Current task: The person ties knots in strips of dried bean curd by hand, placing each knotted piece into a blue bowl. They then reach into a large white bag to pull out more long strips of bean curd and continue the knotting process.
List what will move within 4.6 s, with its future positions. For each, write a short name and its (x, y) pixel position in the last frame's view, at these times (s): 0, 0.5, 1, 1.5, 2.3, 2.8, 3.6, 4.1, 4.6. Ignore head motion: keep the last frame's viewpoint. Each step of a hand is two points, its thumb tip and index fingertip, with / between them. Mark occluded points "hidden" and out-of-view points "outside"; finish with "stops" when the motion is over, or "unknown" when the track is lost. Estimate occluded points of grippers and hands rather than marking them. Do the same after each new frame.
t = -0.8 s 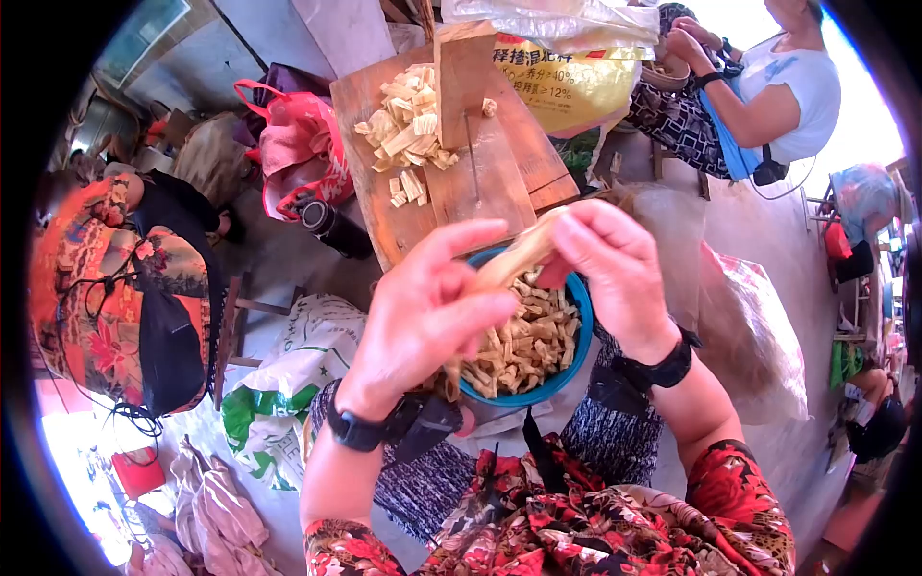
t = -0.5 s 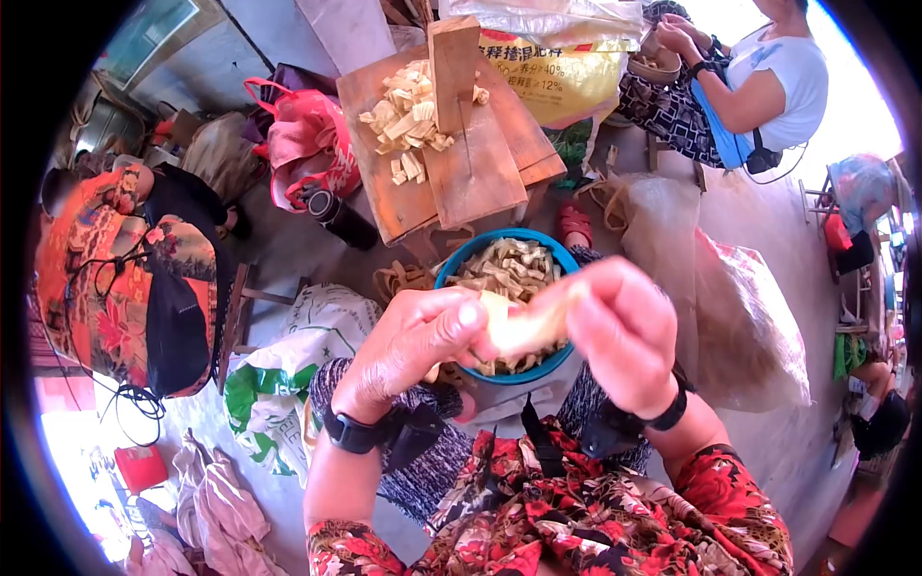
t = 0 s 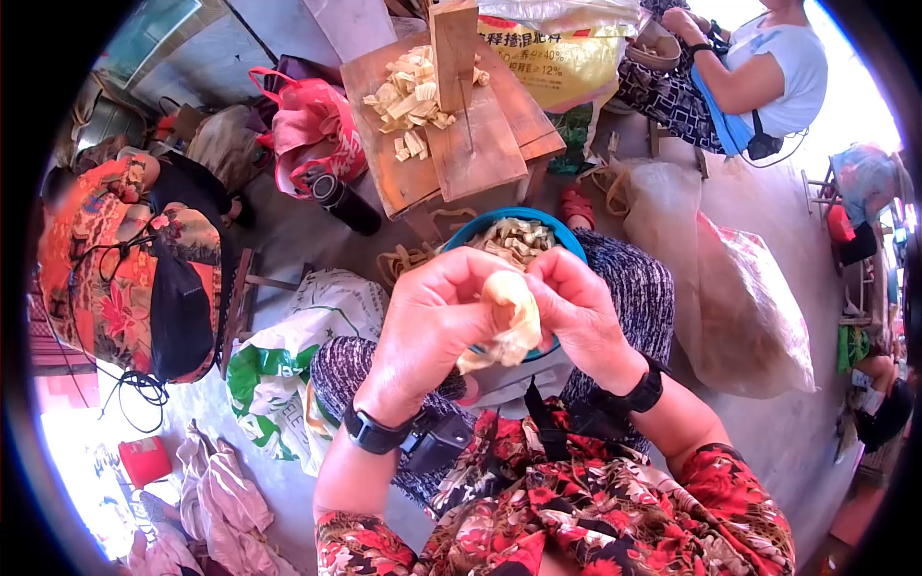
long strip of dried bean curd: (510, 314) (571, 341) (524, 320) (521, 302) (488, 294) (442, 138) (496, 305) (531, 297) (522, 288)
left hand: (511, 295)/(510, 284) (474, 294)/(467, 279) (498, 304)/(495, 306) (524, 304)/(518, 295) (438, 304)/(439, 286) (433, 136)/(422, 148) (494, 297)/(498, 280) (514, 316)/(515, 285) (529, 304)/(522, 306)
right hand: (530, 279)/(530, 287) (596, 318)/(571, 262) (565, 314)/(541, 275) (568, 288)/(552, 317) (537, 283)/(558, 331) (502, 131)/(510, 134) (537, 276)/(533, 289) (547, 296)/(544, 238) (582, 287)/(575, 305)

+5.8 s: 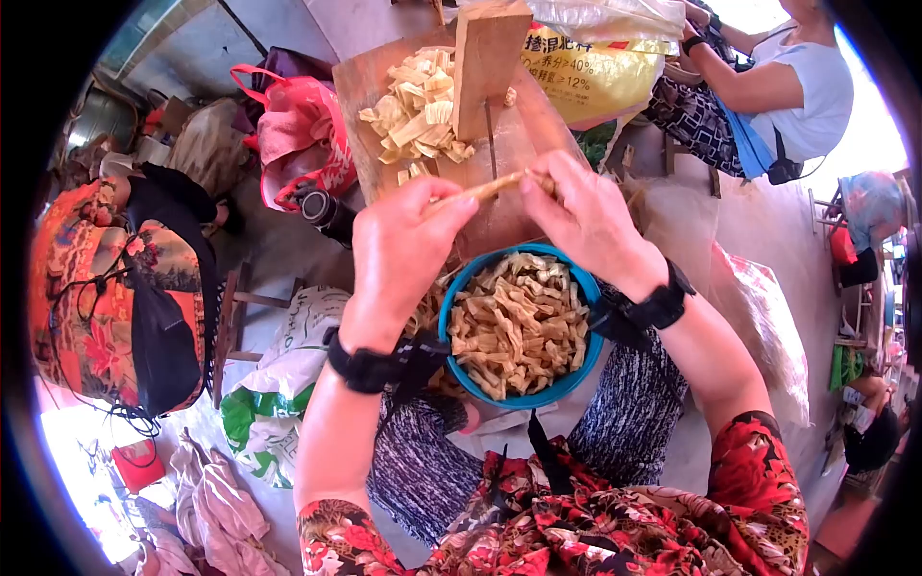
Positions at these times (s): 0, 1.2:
long strip of dried bean curd: (491, 189) (550, 477)
left hand: (469, 203)/(455, 201) (568, 479)/(568, 448)
right hand: (529, 188)/(540, 182) (574, 438)/(561, 443)

